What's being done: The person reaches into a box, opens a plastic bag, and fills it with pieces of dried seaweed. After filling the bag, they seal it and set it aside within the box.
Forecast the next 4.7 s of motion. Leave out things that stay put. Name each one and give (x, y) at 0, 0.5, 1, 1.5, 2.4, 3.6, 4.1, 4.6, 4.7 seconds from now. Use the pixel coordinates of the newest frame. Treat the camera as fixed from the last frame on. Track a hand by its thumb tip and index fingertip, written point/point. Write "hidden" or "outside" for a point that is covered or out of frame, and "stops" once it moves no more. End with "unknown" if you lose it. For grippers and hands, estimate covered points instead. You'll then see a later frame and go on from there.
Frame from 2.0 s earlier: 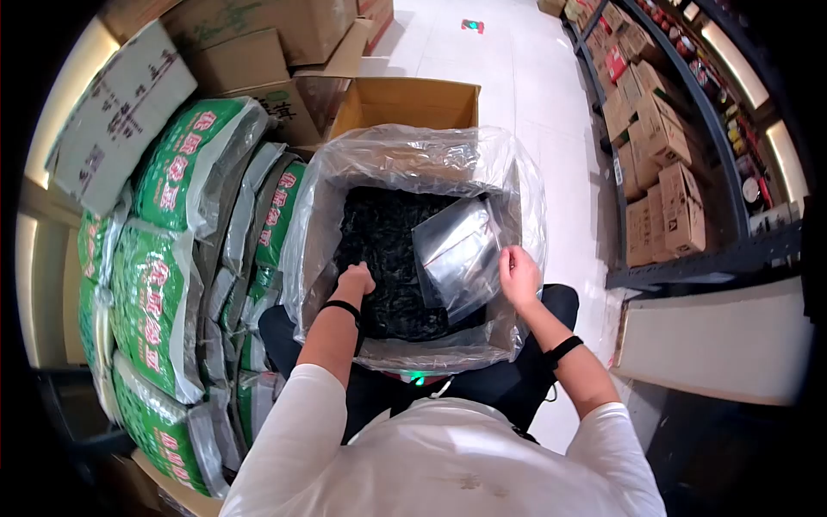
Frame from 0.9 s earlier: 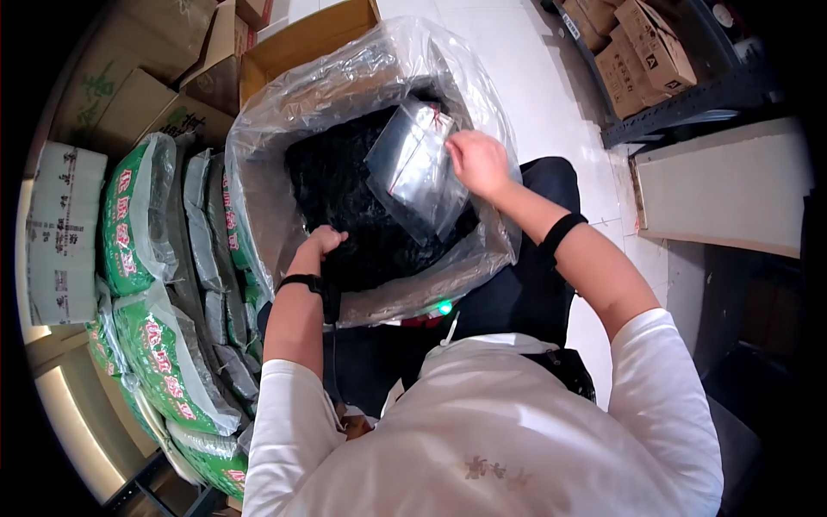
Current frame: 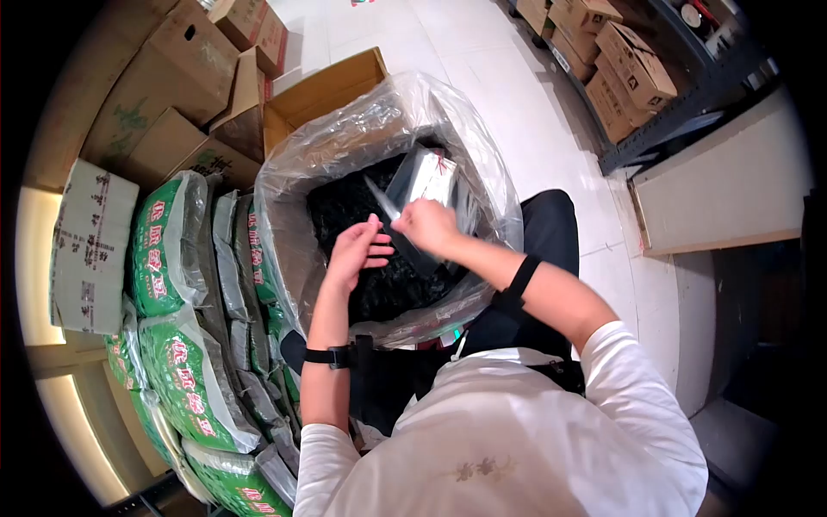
clear plastic zip bag: (411, 222) (397, 242) (391, 253) (395, 246) (419, 232) hidden hidden hidden (402, 231)
left hand: (374, 214)/(383, 226) (382, 251)/(390, 261) (374, 259)/(380, 264) (383, 259)/(383, 269) (401, 256)/(409, 271) unknown
right hand: (399, 221)/(406, 223) (391, 265)/(399, 263) (386, 267)/(391, 270) (396, 255)/(405, 252) (404, 265)/(404, 276) unknown

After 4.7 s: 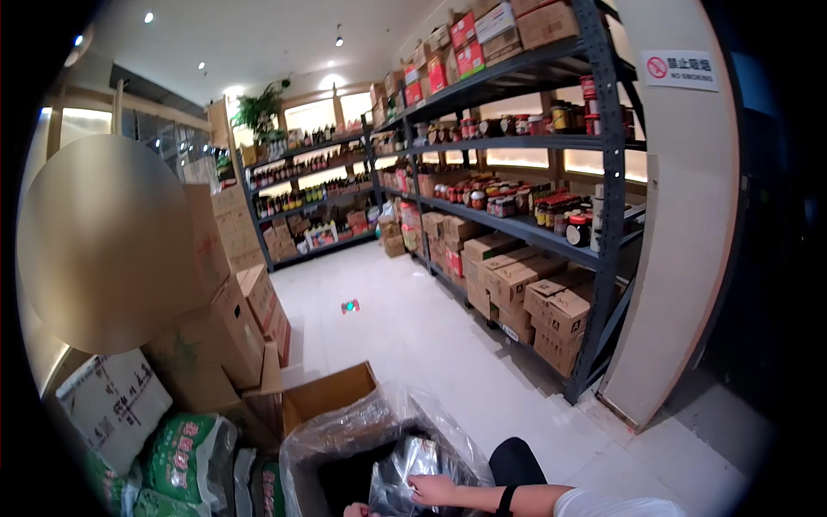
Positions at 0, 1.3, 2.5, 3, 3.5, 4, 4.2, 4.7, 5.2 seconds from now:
clear plastic zip bag: (398, 485) (381, 497) outside (421, 476) (453, 480) (468, 458) (465, 454) (477, 459) (420, 454)
left hand: (375, 515)/(368, 511) outside/(405, 514) (426, 516)/(418, 509) (374, 503)/(374, 505) (418, 512)/outside (420, 492)/(421, 497) (424, 481)/(424, 487) (439, 470)/(442, 474) (376, 462)/(377, 463)
right hand: (412, 491)/(412, 483) (404, 512)/(403, 505) (404, 498)/(403, 494) (447, 459)/(438, 457) (473, 468)/(481, 452) (483, 468)/(476, 434) (482, 467)/(470, 433) (489, 470)/(488, 445) (460, 453)/(459, 431)

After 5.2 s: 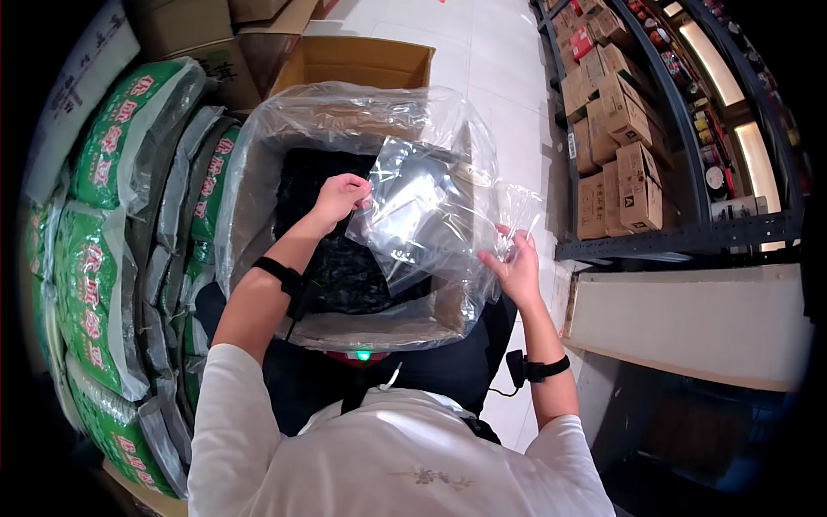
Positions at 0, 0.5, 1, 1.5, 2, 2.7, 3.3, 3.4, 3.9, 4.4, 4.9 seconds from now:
clear plastic zip bag: (433, 213) (404, 215) (389, 220) (394, 229) (393, 233) (362, 264) (361, 268) (359, 269) (355, 279) (353, 269) (356, 261)
left hand: (370, 186)/(369, 187) (331, 186)/(329, 189) (322, 190)/(321, 193) (319, 197)/(319, 198) (307, 203)/(311, 207) (308, 219)/(313, 226) (306, 228)/(309, 234) (304, 229)/(307, 235) (299, 240)/(303, 245) (291, 230)/(294, 234) (282, 211)/(288, 216)
right hand: (481, 253)/(500, 225) (453, 251)/(473, 216) (436, 268)/(461, 230) (435, 271)/(469, 233) (445, 275)/(471, 234) (428, 324)/(427, 291) (415, 303)/(419, 290) (411, 299)/(420, 285) (391, 326)/(390, 302) (404, 339)/(394, 269) (407, 330)/(401, 251)

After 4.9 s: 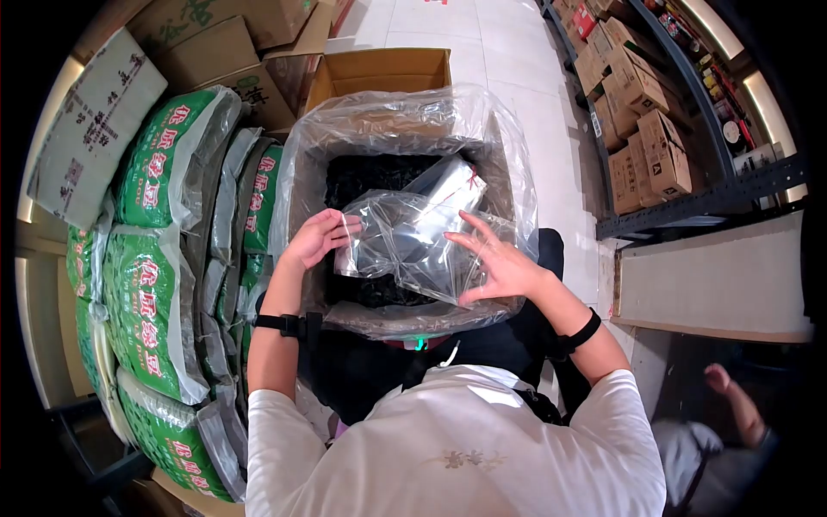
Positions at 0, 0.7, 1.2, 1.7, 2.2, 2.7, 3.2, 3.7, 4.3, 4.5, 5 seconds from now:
clear plastic zip bag: (411, 246) (429, 265) (441, 290) (441, 286) (466, 274) (484, 286) (446, 265) (399, 232) (406, 257) (404, 263) (427, 288)
straggly clump of dried seaweed: hidden hidden hidden hidden hidden hidden (359, 267) (333, 225) (359, 213) (386, 213) (428, 190)
left hand: (336, 211)/(342, 215) (353, 218)/(353, 228) (371, 239)/(369, 248) (377, 238)/(374, 247) (360, 239)/(349, 235) (361, 278)/(353, 257) (360, 278)/(365, 264) (346, 230)/(345, 228) (377, 214)/(376, 210) (398, 214)/(397, 206) (418, 221)/(434, 210)
right hand: (464, 302)/(451, 230) (462, 290)/(441, 268) (441, 328)/(422, 277) (443, 319)/(426, 255) (452, 291)/(454, 263) (468, 312)/(473, 286) (443, 311)/(428, 283) (395, 251)/(400, 221) (414, 261)/(414, 240) (425, 281)/(416, 250) (457, 292)/(435, 277)

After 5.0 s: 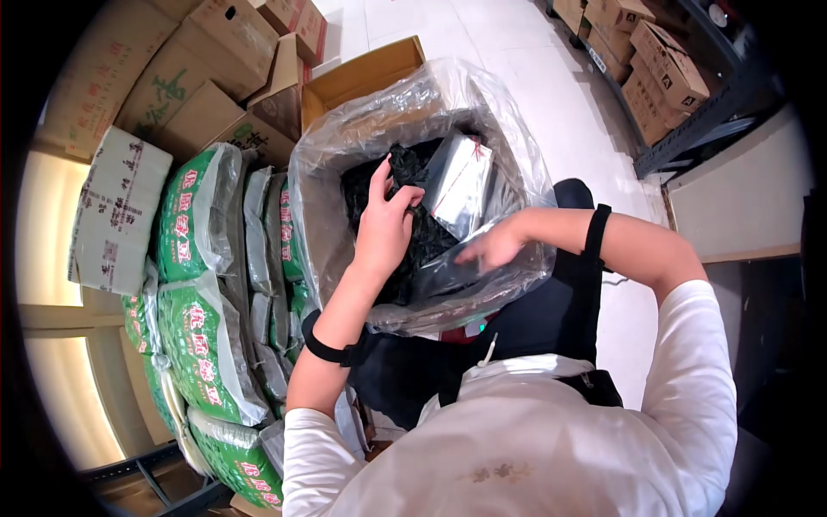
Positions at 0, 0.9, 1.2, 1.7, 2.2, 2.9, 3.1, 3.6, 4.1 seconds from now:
clear plastic zip bag: (450, 271) (392, 195) (391, 202) (373, 195) (382, 203) (378, 205) (375, 207) (377, 207) (370, 201)
straggly clump of dried seaweed: (404, 172) (325, 151) (321, 156) (320, 161) (351, 157) (327, 159) (327, 159) (355, 155) (373, 163)
left hand: (406, 206)/(416, 189) (342, 157)/(339, 151) (339, 164)/(335, 160) (336, 167)/(334, 164) (366, 173)/(362, 167) (345, 167)/(343, 164) (347, 167)/(343, 163) (362, 176)/(361, 172) (380, 190)/(379, 182)
right hand: (480, 268)/(457, 258) (405, 161)/(393, 182) (409, 164)/(396, 178) (390, 173)/(386, 167) (388, 188)/(390, 181) (384, 195)/(385, 167) (383, 208)/(383, 166) (385, 209)/(389, 157) (388, 210)/(388, 166)

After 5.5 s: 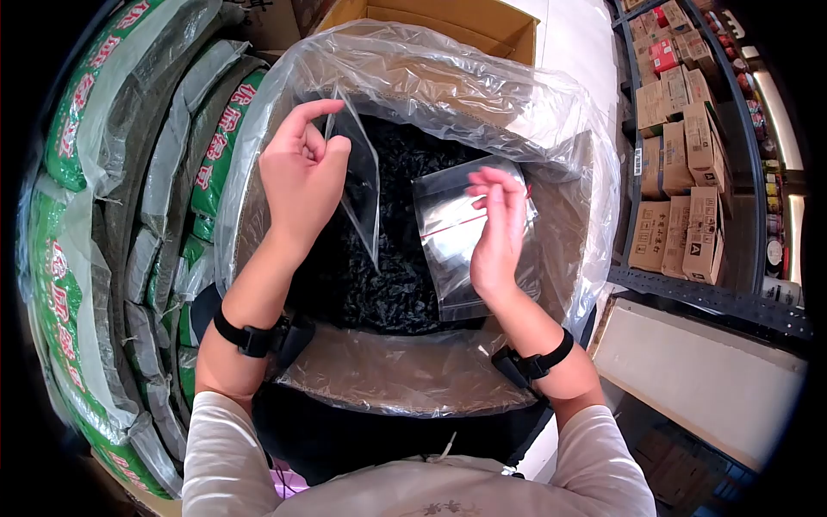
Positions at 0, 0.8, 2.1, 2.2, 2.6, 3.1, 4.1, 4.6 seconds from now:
clear plastic zip bag: (354, 181) (357, 209) (362, 204) (359, 198) (368, 201) (394, 250) (394, 236) (355, 201)
handful of dried seaweed: hidden hidden (381, 287) (379, 293) (432, 338) (470, 246) hidden hidden
left hand: (337, 136)/(339, 103) (345, 144)/(358, 117) (351, 152)/(364, 115) (354, 154)/(365, 103) (370, 155)/(339, 65) (408, 226)/(425, 120) (390, 193)/(412, 145) (341, 128)/(340, 98)
right hand: (486, 188)/(483, 169) (359, 294)/(363, 246) (387, 300)/(374, 273) (385, 303)/(374, 275) (437, 354)/(418, 302) (490, 216)/(449, 194) (423, 233)/(426, 201) (408, 258)/(414, 241)

